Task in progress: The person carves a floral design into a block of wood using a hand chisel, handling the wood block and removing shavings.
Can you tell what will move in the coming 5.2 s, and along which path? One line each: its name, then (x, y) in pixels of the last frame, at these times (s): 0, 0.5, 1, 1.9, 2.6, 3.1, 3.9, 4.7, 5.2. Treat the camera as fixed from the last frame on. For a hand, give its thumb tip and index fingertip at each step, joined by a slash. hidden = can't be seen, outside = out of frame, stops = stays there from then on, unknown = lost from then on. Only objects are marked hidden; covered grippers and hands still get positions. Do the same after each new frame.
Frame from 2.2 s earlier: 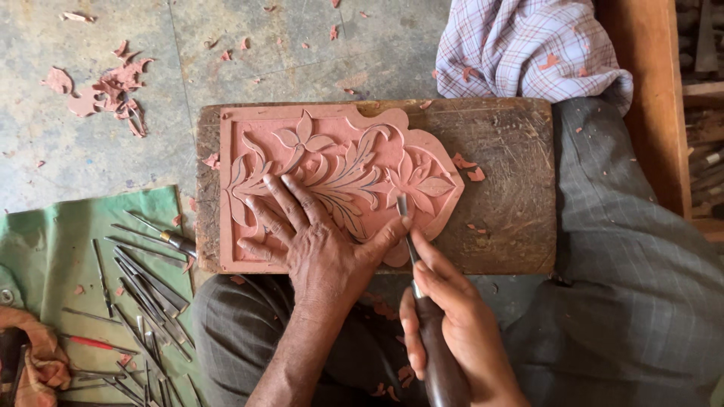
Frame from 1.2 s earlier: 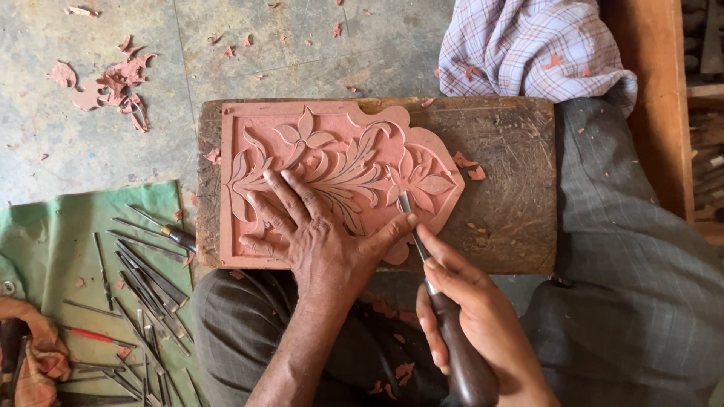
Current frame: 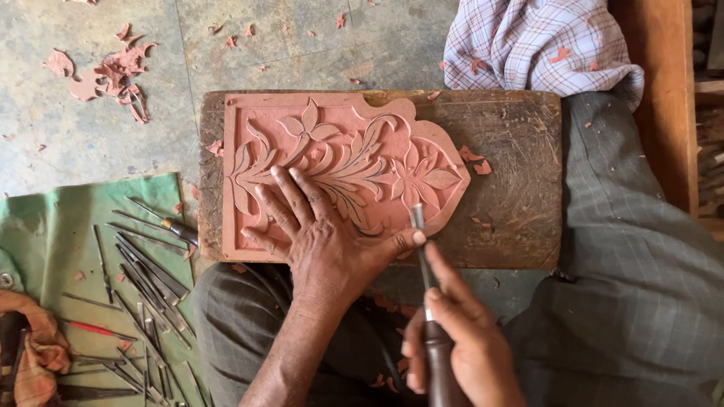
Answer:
chisel with dark wooden handle: (433, 320) (423, 319) (426, 316) (431, 302) (442, 297) (433, 313) (435, 314) (441, 306) (448, 302)
left hand: (420, 241)/(291, 172) (418, 237)/(287, 174) (418, 236)/(287, 173) (418, 228)/(285, 171) (417, 222)/(286, 168) (421, 234)/(287, 169) (421, 236)/(289, 173) (425, 230)/(290, 171) (423, 229)/(287, 176)
right hand: (439, 288)/(430, 247) (425, 280)/(420, 243) (427, 283)/(420, 240) (432, 272)/(425, 233) (440, 266)/(426, 227) (436, 277)/(426, 239) (436, 281)/(428, 242) (442, 273)/(430, 237) (449, 270)/(431, 235)

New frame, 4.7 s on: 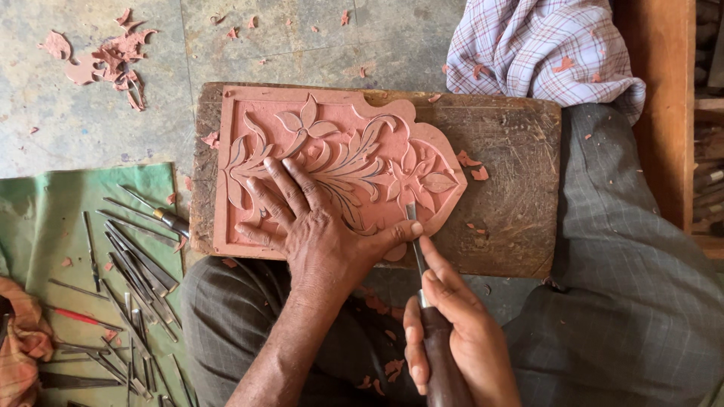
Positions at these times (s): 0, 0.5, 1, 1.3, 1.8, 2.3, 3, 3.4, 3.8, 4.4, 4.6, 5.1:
chisel with dark wooden handle: (430, 308) (437, 303) (438, 294) (441, 298) (438, 292) (437, 288) (422, 317) (420, 307) (419, 298) (427, 320) (427, 315) (431, 312)
left hand: (418, 231)/(285, 166) (415, 230)/(281, 171) (412, 224)/(283, 168) (416, 226)/(282, 168) (412, 221)/(281, 169) (410, 218)/(279, 169) (413, 239)/(283, 167) (411, 232)/(280, 166) (406, 224)/(284, 166) (416, 244)/(286, 168) (416, 241)/(284, 169) (416, 237)/(285, 171)
right hand: (433, 275)/(422, 238) (440, 271)/(423, 236) (441, 260)/(420, 225) (442, 265)/(425, 230) (440, 260)/(422, 225) (437, 256)/(421, 224) (428, 285)/(419, 244) (424, 271)/(414, 234) (423, 264)/(416, 230) (434, 289)/(423, 247) (435, 284)/(422, 245) (440, 279)/(422, 243)

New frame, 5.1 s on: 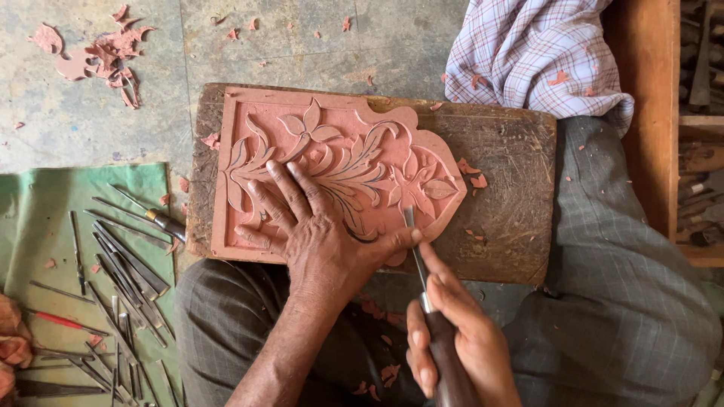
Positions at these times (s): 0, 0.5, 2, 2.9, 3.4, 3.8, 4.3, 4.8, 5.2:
chisel with dark wooden handle: (431, 312) (429, 301) (419, 309) (413, 296) (420, 314) (417, 300) (419, 299) (418, 312) (411, 296)
left hand: (416, 238)/(287, 171) (414, 231)/(285, 171) (412, 235)/(289, 166) (407, 226)/(288, 170) (413, 243)/(287, 167) (408, 228)/(286, 167) (410, 225)/(285, 164) (411, 239)/(290, 168) (406, 223)/(287, 172)
right hand: (440, 279)/(421, 244) (437, 269)/(419, 233) (426, 277)/(416, 239) (422, 265)/(413, 226) (430, 284)/(415, 242) (427, 268)/(411, 230) (430, 268)/(416, 231) (428, 278)/(415, 246) (419, 267)/(411, 228)

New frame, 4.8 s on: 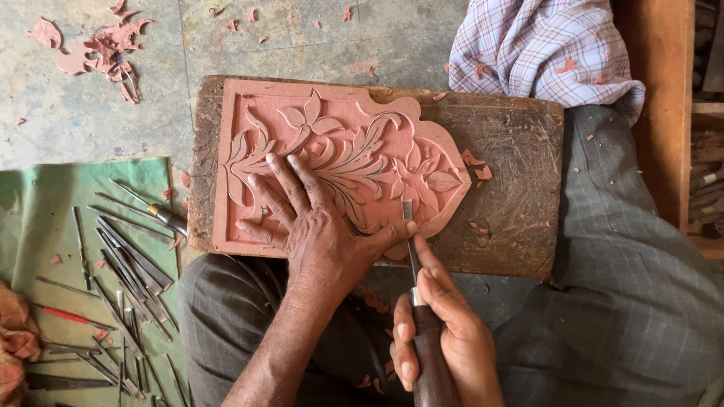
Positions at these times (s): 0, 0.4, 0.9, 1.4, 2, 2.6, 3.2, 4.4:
chisel with dark wooden handle: (421, 306) (413, 290) (422, 301) (423, 305) (423, 322) (425, 316) (422, 309) (420, 298)
left hand: (413, 232)/(288, 161) (408, 217)/(286, 164) (414, 229)/(290, 163) (414, 232)/(292, 160) (417, 246)/(290, 159) (416, 239)/(290, 163) (416, 234)/(286, 164) (412, 226)/(287, 162)
right hand: (431, 273)/(418, 239) (422, 261)/(413, 221) (434, 268)/(420, 231) (434, 271)/(418, 232) (431, 290)/(420, 244) (432, 284)/(420, 244) (432, 277)/(420, 240) (430, 265)/(414, 225)

